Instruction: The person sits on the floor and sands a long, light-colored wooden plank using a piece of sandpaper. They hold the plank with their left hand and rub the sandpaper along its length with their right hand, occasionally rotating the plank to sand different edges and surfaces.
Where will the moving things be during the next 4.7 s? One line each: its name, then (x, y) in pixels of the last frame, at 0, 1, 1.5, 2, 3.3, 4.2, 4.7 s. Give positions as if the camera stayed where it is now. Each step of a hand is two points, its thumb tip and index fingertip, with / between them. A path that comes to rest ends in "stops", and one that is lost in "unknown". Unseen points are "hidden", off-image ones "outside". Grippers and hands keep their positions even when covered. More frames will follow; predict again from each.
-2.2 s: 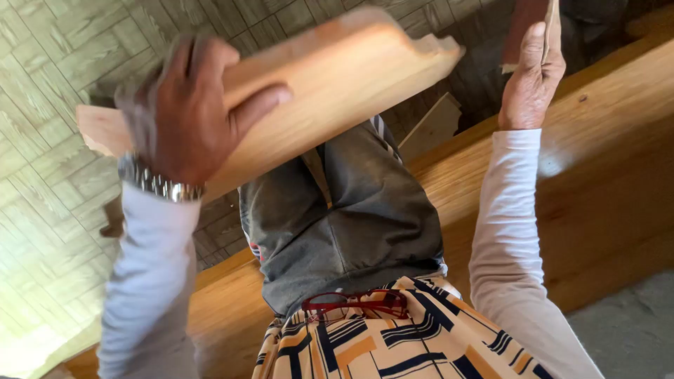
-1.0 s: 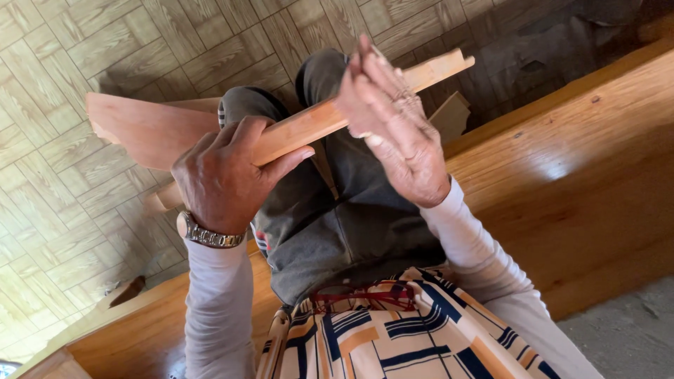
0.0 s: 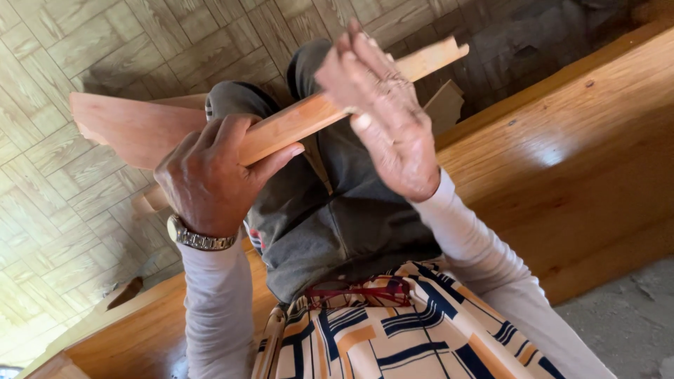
reddish piece of sandpaper: (342, 76) (374, 59) (377, 63) (390, 75) (375, 121) (379, 124) (388, 127)
right hand: (364, 114)/(351, 57) (382, 93)/(374, 48) (386, 95)/(377, 53) (398, 94)/(392, 54) (376, 130)/(372, 87) (397, 127)/(376, 91) (420, 181)/(387, 93)

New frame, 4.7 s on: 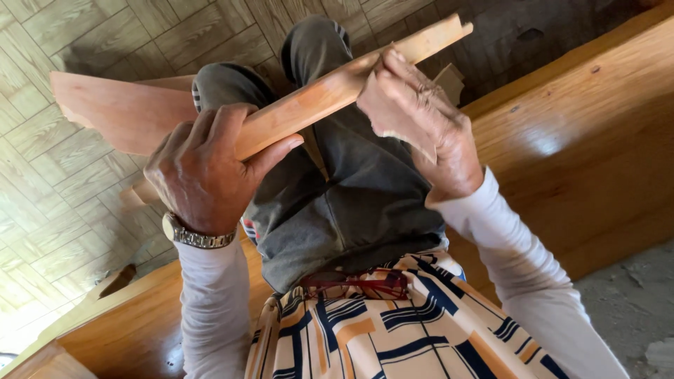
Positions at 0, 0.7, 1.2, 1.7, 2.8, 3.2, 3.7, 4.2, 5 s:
light-colored shaped wooden plank: (295, 112) (296, 116) (294, 113) (292, 116) (309, 113) stops
reddish piece of sandpaper: (392, 114) (448, 56) (443, 48) (408, 72) (412, 92) (447, 73) (487, 48) (458, 49) (454, 56)
left hand: (304, 137)/(245, 131) (306, 139)/(248, 132) (304, 136)/(246, 131) (306, 139)/(248, 129) (312, 150)/(257, 130) (312, 153)/(256, 130) (304, 153)/(251, 129) (302, 150)/(243, 126) (306, 148)/(249, 125)
right hand: (425, 173)/(392, 76) (442, 61)/(425, 39) (465, 67)/(453, 16) (417, 76)/(413, 43) (419, 102)/(417, 64) (448, 81)/(433, 44) (474, 59)/(476, 24) (452, 64)/(447, 28) (442, 62)/(437, 30)

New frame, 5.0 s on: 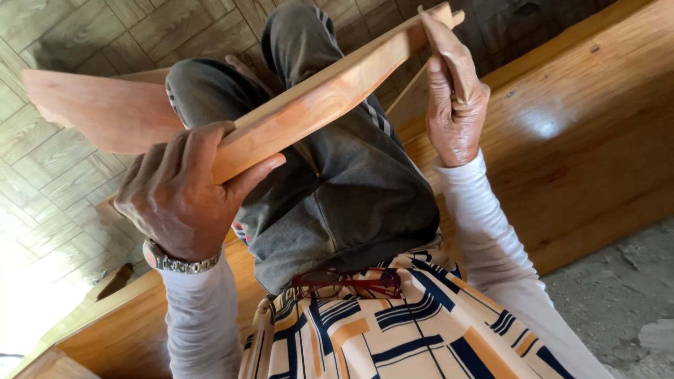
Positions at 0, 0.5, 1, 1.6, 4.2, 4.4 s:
light-colored shaped wooden plank: (286, 116) (289, 118) (290, 117) (312, 108) stops
reddish piece of sandpaper: (444, 48) (422, 48) (438, 33) (543, 47) hidden (466, 41)
right hand: (431, 56)/(425, 20) (428, 55)/(423, 23) (434, 48)/(430, 17) (557, 28)/(541, 14) unknown

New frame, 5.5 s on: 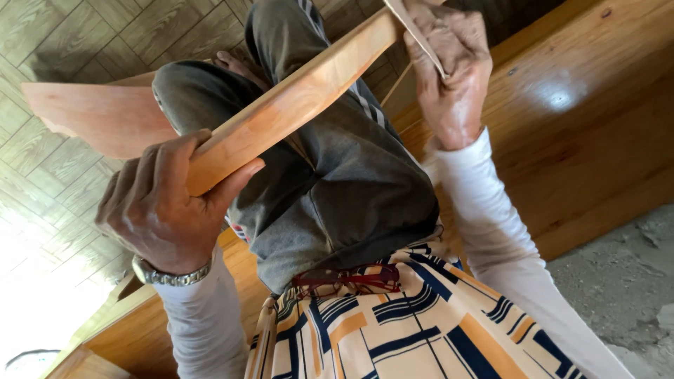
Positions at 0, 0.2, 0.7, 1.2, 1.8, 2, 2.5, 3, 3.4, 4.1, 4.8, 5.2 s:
light-colored shaped wooden plank: (280, 107) (278, 110) (277, 106) (280, 110) (278, 110) (281, 110) (283, 111) (280, 112) (268, 115) (263, 117) (268, 119) (274, 113)
reddish piece of sandpaper: (417, 34) (453, 25) (451, 21) (446, 17) (440, 12) (434, 8) (450, 8) (468, 8) (483, 9) outside (409, 40) (393, 46)
right hand: (416, 31)/(408, 27) (427, 21)/outside (433, 11)/(414, 4) unknown

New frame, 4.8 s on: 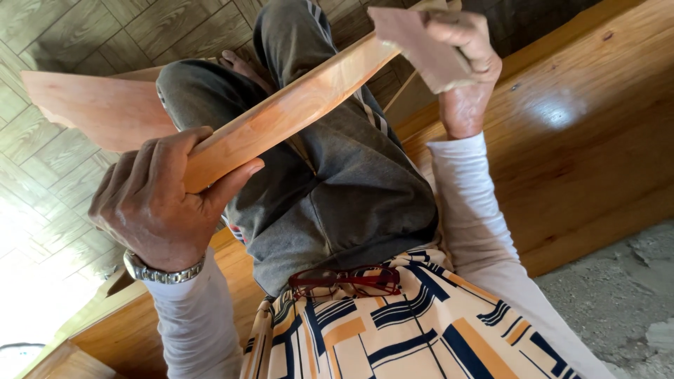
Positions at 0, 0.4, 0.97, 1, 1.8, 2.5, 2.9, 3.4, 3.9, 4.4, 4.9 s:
light-colored shaped wooden plank: (279, 117) (285, 111) (283, 111) (283, 111) (290, 109) (281, 114) (280, 112) (279, 110) (278, 107) (275, 104) (270, 95)
reddish piece of sandpaper: (421, 47) (406, 52) (520, 26) (523, 24) (448, 80) (482, 64) (489, 43) (499, 13) (461, 6) (458, 41) (490, 32)
left hand: (265, 157)/(199, 140) (264, 155)/(199, 139) (266, 157)/(202, 137) (267, 157)/(203, 138) (274, 166)/(211, 143) (272, 159)/(206, 140) (267, 158)/(202, 138) (265, 154)/(198, 134) (262, 154)/(193, 133) (257, 146)/(190, 130) (251, 144)/(186, 127)
right hand: (430, 54)/(435, 25) (411, 88)/(427, 34) (474, 32)/(470, 7) (479, 30)/(483, 6) (416, 77)/(438, 40) (445, 54)/(444, 27) (454, 43)/(450, 25) (466, 16)/outside (444, 26)/(441, 7) (433, 45)/(429, 18) (454, 45)/(475, 9)

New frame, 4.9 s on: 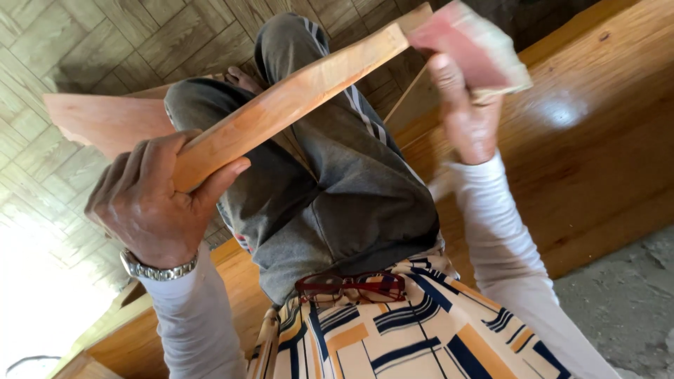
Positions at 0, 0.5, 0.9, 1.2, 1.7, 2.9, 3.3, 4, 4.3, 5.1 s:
light-colored shaped wooden plank: (268, 114) (266, 130) (281, 167) (271, 170) (263, 162) (267, 129) (259, 136) stops
reddish piece of sandpaper: (472, 48) (502, 82) (487, 122) (535, 60) (415, 123) (470, 10) outside (402, 23) outside (479, 1)
left hand: (250, 160)/(190, 145) (233, 186)/(175, 159) (247, 223)/(183, 198) (247, 240)/(192, 218) (254, 222)/(190, 204) (265, 168)/(199, 157) (267, 167)/(203, 159) stops
right hand: (439, 62)/(458, 28) (460, 74)/(443, 52) (451, 104)/(432, 87) (500, 65)/(496, 62) (424, 117)/(437, 85) (436, 38)/(429, 24) (436, 11)/(425, 8) (408, 34)/(377, 22) (418, 7)/(422, 11) (452, 17)/outside

